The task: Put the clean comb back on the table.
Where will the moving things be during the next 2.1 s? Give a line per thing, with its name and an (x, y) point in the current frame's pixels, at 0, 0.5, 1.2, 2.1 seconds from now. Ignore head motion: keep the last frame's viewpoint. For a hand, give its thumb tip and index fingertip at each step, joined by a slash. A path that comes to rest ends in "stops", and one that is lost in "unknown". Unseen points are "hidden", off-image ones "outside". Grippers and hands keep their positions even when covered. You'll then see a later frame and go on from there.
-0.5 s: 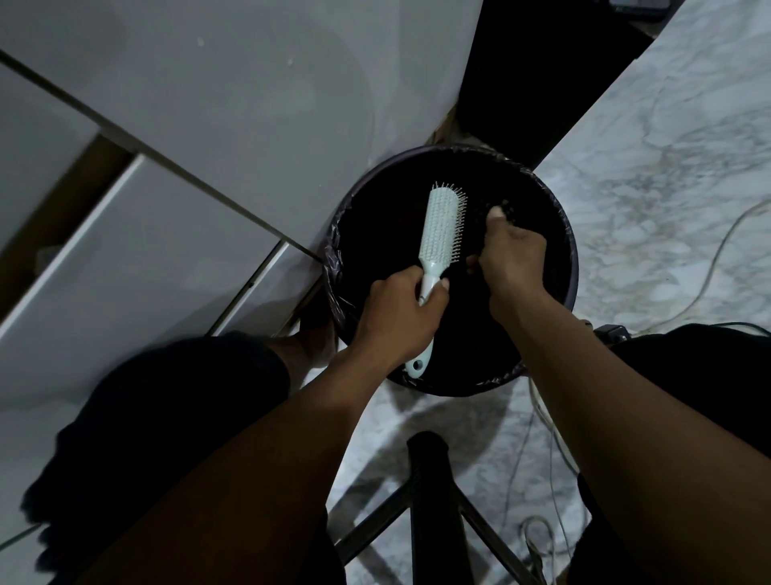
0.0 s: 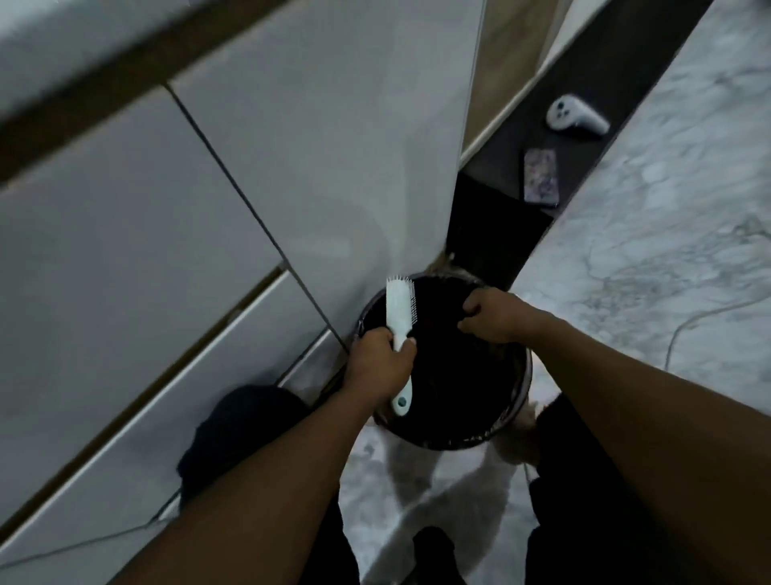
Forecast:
pale mint-green hairbrush: (400, 333) (381, 105) hidden outside
left hand: (413, 336)/(400, 358) (410, 116)/(370, 159) unknown
right hand: (461, 322)/(472, 316) (472, 117)/(483, 64) unknown

